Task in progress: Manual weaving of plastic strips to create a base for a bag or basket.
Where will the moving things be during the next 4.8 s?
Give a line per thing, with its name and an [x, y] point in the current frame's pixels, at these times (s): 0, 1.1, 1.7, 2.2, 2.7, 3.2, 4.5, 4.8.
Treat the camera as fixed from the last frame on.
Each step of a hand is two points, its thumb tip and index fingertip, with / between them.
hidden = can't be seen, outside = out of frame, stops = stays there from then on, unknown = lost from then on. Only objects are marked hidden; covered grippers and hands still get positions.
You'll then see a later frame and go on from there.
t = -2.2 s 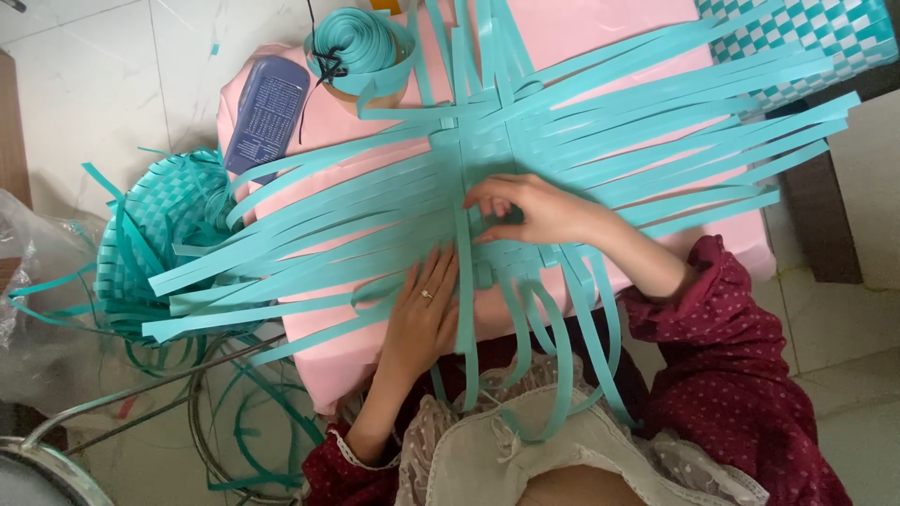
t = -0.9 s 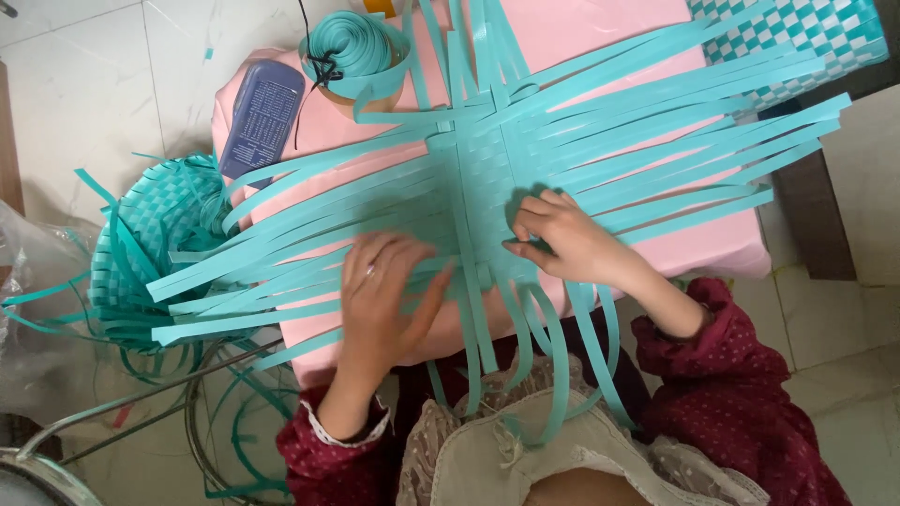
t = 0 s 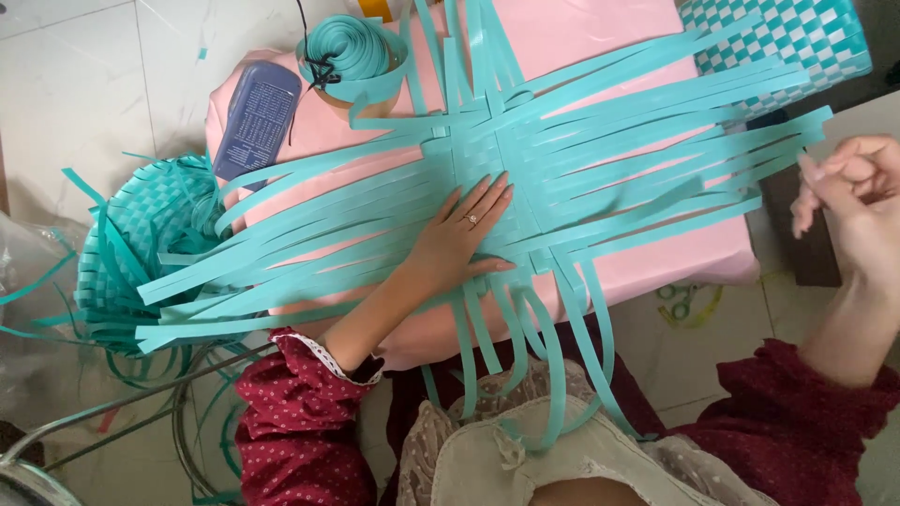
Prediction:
turquoise plastic strip: [675, 201] [642, 216] [651, 208] [633, 211] [685, 199] [687, 201] [657, 223] [644, 227]
left hand: [511, 267]/[511, 191] [513, 268]/[512, 192] [518, 266]/[518, 189] [545, 248]/[542, 229] [542, 238]/[529, 227] [530, 223]/[536, 192] [552, 251]/[551, 164] [552, 255]/[555, 164]
right hand: [801, 170]/[819, 164] [640, 206]/[633, 179] [645, 199]/[641, 174] [615, 212]/[614, 179] [697, 208]/[718, 210] [689, 213]/[724, 203] [653, 233]/[643, 219] [647, 235]/[625, 222]

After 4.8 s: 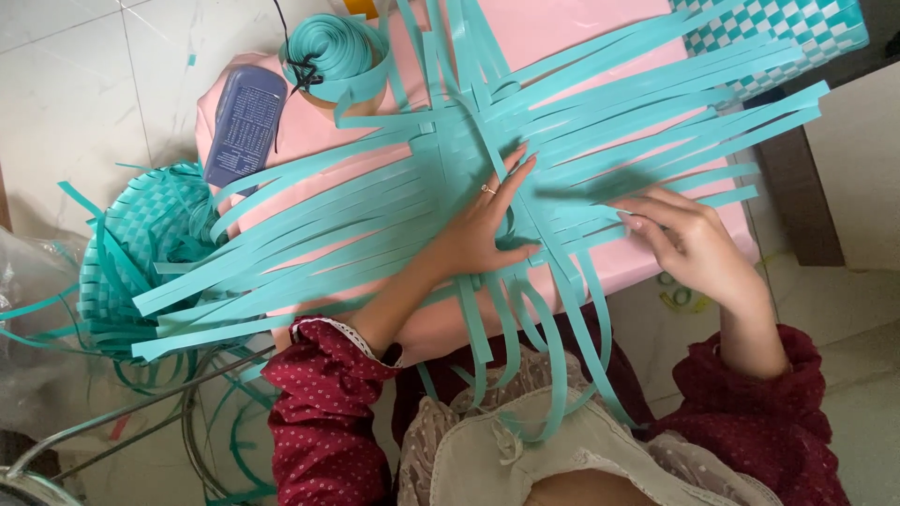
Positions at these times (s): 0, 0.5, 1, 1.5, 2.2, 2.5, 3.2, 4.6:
turquoise plastic strip: [633, 216] [603, 247] [623, 212] [597, 245] [586, 249] [560, 236] [584, 192] [568, 217]
left hand: [539, 249]/[537, 157] [525, 259]/[546, 167] [520, 249]/[544, 171] [519, 250]/[543, 170] [518, 251]/[544, 170] [511, 237]/[543, 166] [511, 232]/[522, 230] [509, 252]/[489, 264]
right hand: [634, 224]/[612, 212] [587, 242]/[595, 251] [609, 220]/[613, 224] [575, 244]/[581, 252] [569, 245]/[580, 257] [548, 240]/[563, 243] [557, 235]/[555, 227] [640, 189]/[604, 154]

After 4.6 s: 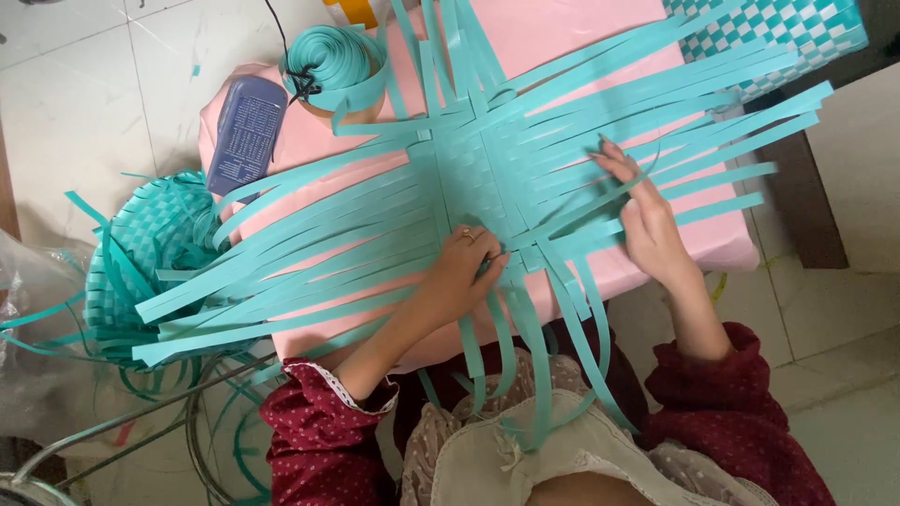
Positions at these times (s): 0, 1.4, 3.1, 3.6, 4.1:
woven turquoise strip base: [477, 188] [428, 267] stops
turquoise plastic strip: [562, 222] [521, 242] [474, 310] stops
left hand: [504, 257]/[484, 269] [343, 301]/[349, 312] unknown
right hand: [631, 195]/[596, 160] [596, 194]/[585, 170] unknown

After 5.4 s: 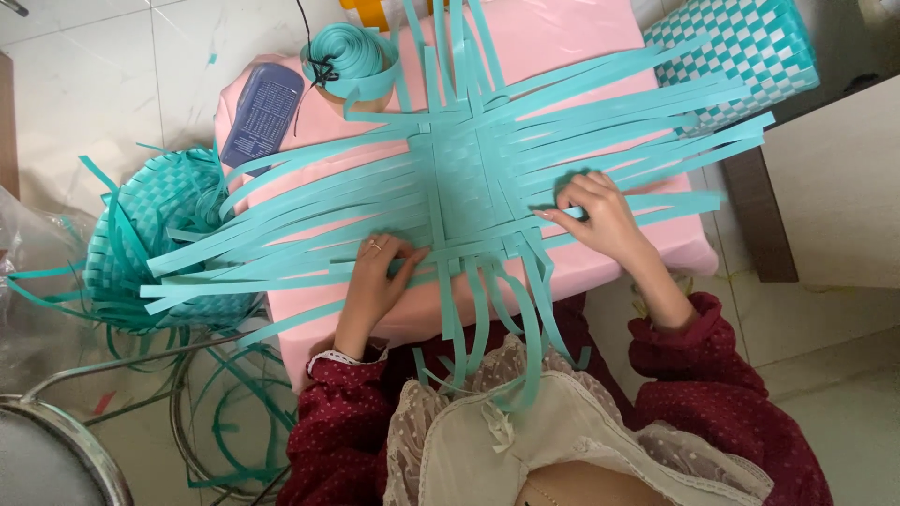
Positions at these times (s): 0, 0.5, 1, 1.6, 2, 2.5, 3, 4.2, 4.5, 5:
left hand: [424, 256]/[411, 262] [408, 251]/[400, 261] [408, 250]/[394, 256] [398, 250]/[392, 260] [400, 249]/[390, 260] [411, 182]/[405, 173] [418, 109]/[430, 92] [410, 128]/[402, 136] [401, 132]/[396, 142] [396, 132]/[388, 143]
right hand: [540, 214]/[563, 211] [548, 209]/[569, 212] [550, 210]/[570, 212] [556, 209]/[577, 211] [559, 208]/[579, 210] [542, 154]/[552, 143] [522, 104]/[538, 96] [501, 123]/[522, 129] [507, 118]/[524, 125] [514, 115]/[526, 123]

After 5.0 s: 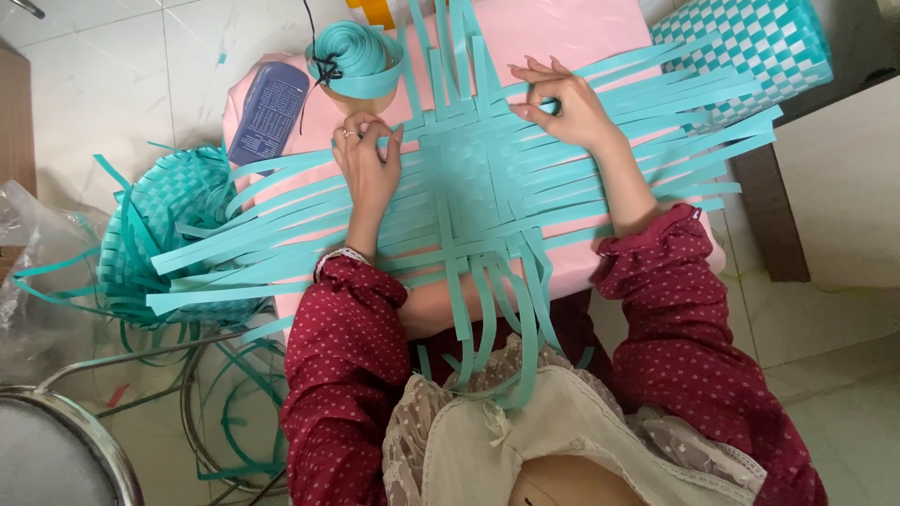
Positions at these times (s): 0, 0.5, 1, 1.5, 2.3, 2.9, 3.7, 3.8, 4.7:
left hand: [399, 129]/[391, 140] [401, 129]/[379, 114] [400, 211]/[386, 208] [423, 225]/[422, 201] [417, 233]/[403, 193] [416, 232]/[398, 192] [422, 241]/[413, 218] [423, 258]/[417, 246] [450, 255]/[431, 255]
right hand: [517, 111]/[529, 119] [505, 112]/[523, 107] [544, 165]/[552, 160] [512, 216]/[511, 192] [453, 286]/[427, 242] [443, 265]/[422, 226] [578, 190]/[578, 173] [584, 210]/[583, 205] [510, 235]/[527, 224]

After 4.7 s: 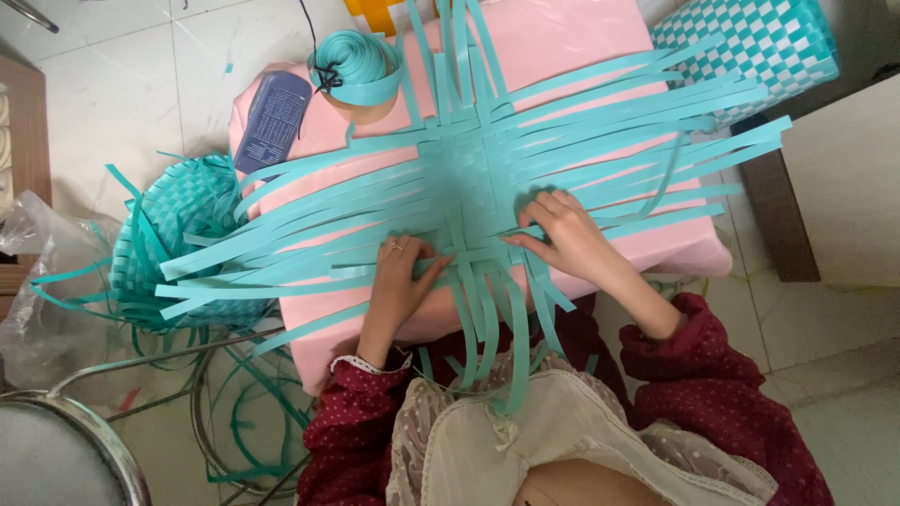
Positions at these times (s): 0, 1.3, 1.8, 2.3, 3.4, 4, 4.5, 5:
long turquoise plastic strip: hidden hidden hidden [385, 214] [353, 220] [396, 168] [410, 157] [394, 169]
left hand: [449, 260]/[430, 260] [427, 249]/[412, 264] [424, 248]/[411, 264] [414, 227]/[408, 223] [388, 223]/[381, 219] [464, 184]/[467, 178] [472, 186]/[469, 177] [443, 183]/[438, 187]
right hand: [509, 239]/[525, 228] [530, 229]/[551, 233] [530, 228]/[551, 231] [535, 203]/[540, 199] [590, 147]/[598, 155] [515, 197]/[492, 157] [498, 181]/[501, 137] [635, 136]/[646, 114]

